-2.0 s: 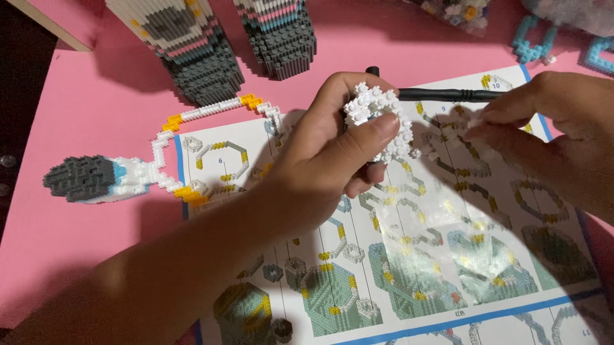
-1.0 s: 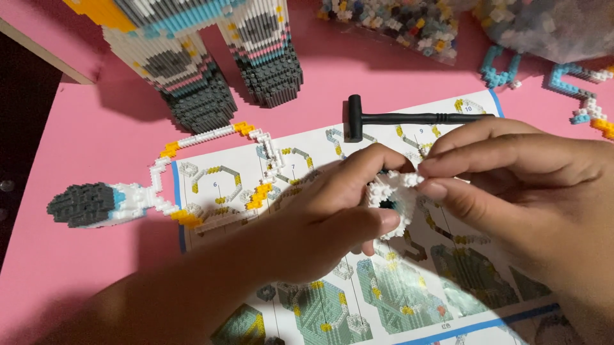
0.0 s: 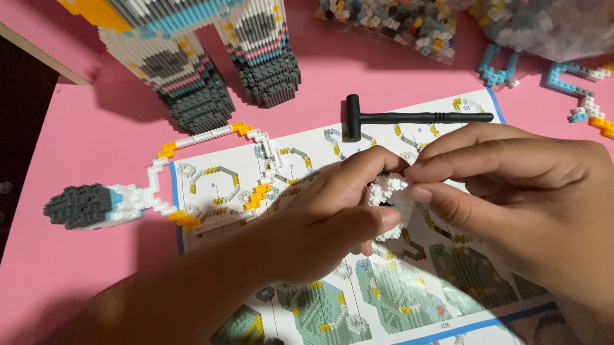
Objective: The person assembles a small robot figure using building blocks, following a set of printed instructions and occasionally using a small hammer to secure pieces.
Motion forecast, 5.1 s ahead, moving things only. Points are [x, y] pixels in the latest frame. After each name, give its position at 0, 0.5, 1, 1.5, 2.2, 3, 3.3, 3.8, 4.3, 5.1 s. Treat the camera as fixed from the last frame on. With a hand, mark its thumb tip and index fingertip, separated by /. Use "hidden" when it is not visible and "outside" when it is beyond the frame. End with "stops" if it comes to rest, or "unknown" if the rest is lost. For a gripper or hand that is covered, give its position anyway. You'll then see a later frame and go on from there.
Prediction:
white, blue and gray hollow block assembly: [388, 205] [387, 206] [387, 206] [388, 204] [388, 205] [389, 205] [389, 206] [391, 205] [391, 201] [399, 270]
left hand: [389, 211]/[407, 188] [390, 213]/[400, 197] [390, 212]/[402, 193] [390, 209]/[402, 196] [390, 210]/[397, 199] [391, 212]/[397, 196] [392, 215]/[395, 197] [392, 212]/[386, 207] [393, 216]/[412, 184] outside/[431, 214]
right hand: [420, 191]/[408, 168] [416, 192]/[404, 174] [416, 187]/[406, 175] [410, 191]/[406, 177] [414, 190]/[413, 176] [415, 190]/[411, 178] [408, 191]/[407, 181] [409, 191]/[407, 181] [420, 192]/[415, 157] [412, 307]/[405, 264]

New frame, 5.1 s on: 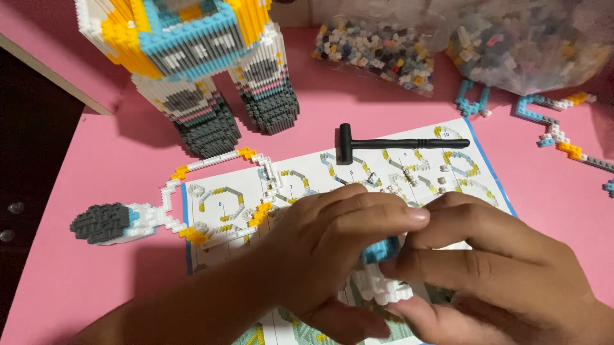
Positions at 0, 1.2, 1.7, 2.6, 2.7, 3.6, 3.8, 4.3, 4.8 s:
white, blue and gray hollow block assembly: [383, 269] [371, 216] [374, 214] [376, 219] [373, 216] [366, 187] [366, 184] [375, 199] [376, 199]
small black hammer: [396, 144] [398, 145] [568, 93] [458, 177] [485, 146] [409, 140] [406, 139] [414, 142] [450, 98]
left hand: [381, 337]/[407, 222] [372, 268]/[393, 185] [397, 257]/[386, 165] [396, 264]/[388, 180] [396, 264]/[387, 221] [386, 213]/[371, 174] [374, 208]/[365, 170] [384, 223]/[376, 184] [388, 225]/[371, 179]
right hand: [395, 302]/[389, 266] [436, 163]/[429, 138] [501, 116]/[508, 103] [465, 135]/[469, 119] [480, 117]/[479, 124] [459, 151]/[449, 133] [432, 176]/[424, 158] [442, 152]/[442, 117] [526, 108]/[509, 108]

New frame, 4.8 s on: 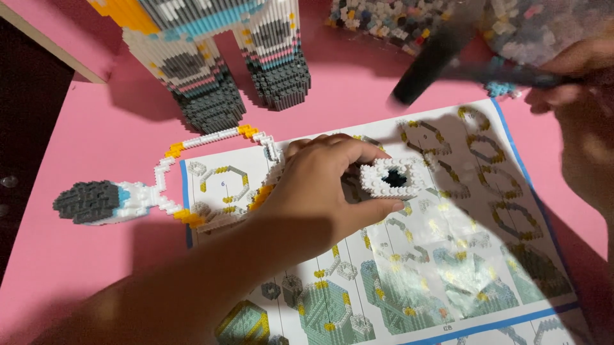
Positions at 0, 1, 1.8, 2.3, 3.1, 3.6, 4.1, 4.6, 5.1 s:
white, blue and gray hollow block assembly: [389, 178] [390, 181] [382, 180] [399, 181] [424, 210] [429, 210] [419, 190] [364, 187] [354, 179]
small black hammer: [475, 72] [472, 166] [440, 102] [446, 146] [446, 146] [446, 146] [446, 146] [434, 146] [479, 124]
left hand: [401, 206]/[383, 158] [400, 209]/[388, 173] [396, 213]/[371, 172] [428, 214]/[384, 152] [419, 209]/[426, 181] [411, 207]/[424, 187] [428, 236]/[416, 150] [384, 195]/[389, 169] [366, 209]/[377, 152]
right hand: [561, 84]/[538, 85] [500, 115]/[482, 124] [490, 120]/[471, 114] [407, 245]/[412, 149] [426, 253]/[428, 170] [429, 245]/[429, 171] [427, 241]/[421, 173] [463, 164]/[456, 136] [525, 116]/[510, 105]

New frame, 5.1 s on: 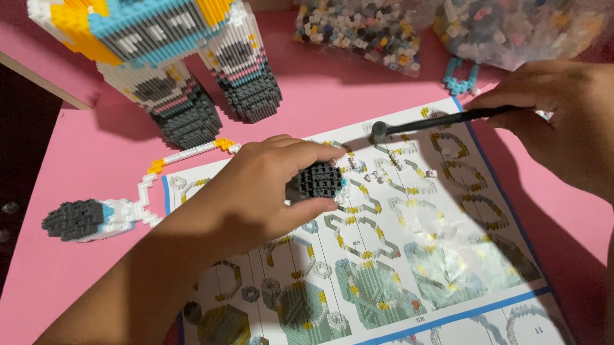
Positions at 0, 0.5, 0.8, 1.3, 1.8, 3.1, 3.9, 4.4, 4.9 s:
white, blue and gray hollow block assembly: [320, 181] [321, 182] [320, 183] [318, 184] [316, 185] [333, 156] [393, 191] [388, 206] [399, 216]
small black hammer: [436, 121] [401, 162] [405, 163] [398, 156] [411, 134] [379, 123] [376, 115] stops
left hand: [333, 208]/[341, 153] [330, 206]/[340, 162] [329, 204]/[337, 162] [333, 204]/[333, 164] [330, 207]/[331, 160] [341, 185]/[329, 100] [343, 232]/[346, 149] [336, 200]/[348, 176] [350, 228]/[360, 183]
right hand: [482, 109]/[467, 100] [448, 138]/[434, 132] [437, 141]/[428, 129] [446, 131]/[436, 120] [362, 184]/[351, 176] [421, 136]/[412, 121] [397, 245]/[391, 140] [389, 258]/[371, 154] [395, 259]/[387, 157]

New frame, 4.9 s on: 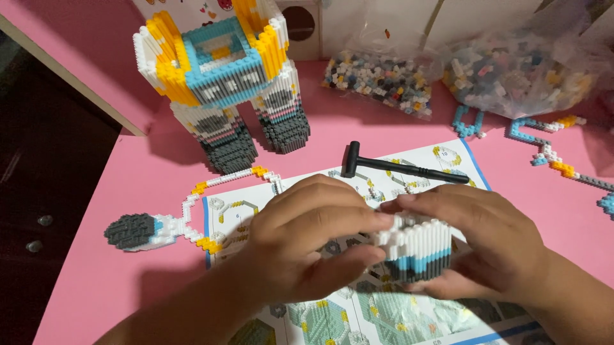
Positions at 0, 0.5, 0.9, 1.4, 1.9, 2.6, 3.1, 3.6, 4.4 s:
white, blue and gray hollow block assembly: [414, 249] [408, 250] [412, 255] [409, 266] [412, 270] [420, 261] [436, 243] [421, 220] [403, 206]
left hand: [376, 256]/[384, 220] [364, 239]/[381, 223] [406, 295]/[388, 222] [373, 269]/[386, 240] [372, 260]/[390, 245] [393, 292]/[389, 221] [385, 267]/[370, 223] [378, 232]/[375, 232] [373, 218]/[370, 196]
right hand: [410, 289]/[404, 198] [399, 286]/[398, 204] [398, 291]/[410, 202] [409, 304]/[400, 215] [415, 306]/[403, 218] [419, 285]/[417, 228] [464, 261]/[452, 228] [436, 258]/[421, 225] [421, 224]/[400, 205]

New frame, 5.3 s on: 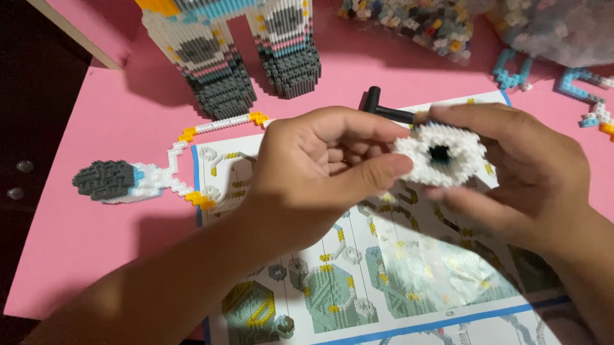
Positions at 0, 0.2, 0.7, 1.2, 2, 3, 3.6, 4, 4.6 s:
white, blue and gray hollow block assembly: [439, 155] [437, 161] [403, 172] [386, 174] [371, 132] [382, 144] [404, 213] [398, 215] [399, 217]
small black hammer: [401, 115] [401, 115] [401, 115] [427, 124] [429, 126] [416, 127] stops
small white block piece: hidden hidden hidden hidden hidden hidden [417, 189] [411, 201] [412, 204]
left hand: [405, 172]/[404, 136] [418, 208]/[418, 127] [394, 203]/[401, 156] [382, 204]/[374, 165] [387, 170]/[375, 140] [393, 174]/[381, 122] [404, 243]/[414, 183] [386, 238]/[404, 182] [385, 232]/[412, 194]
right hand: [434, 197]/[444, 114] [441, 184]/[437, 123] [430, 223]/[422, 133] [453, 143]/[439, 129] [478, 130]/[470, 119] [413, 174]/[417, 156] [420, 212]/[414, 168] [413, 227]/[408, 190] [412, 232]/[413, 195]

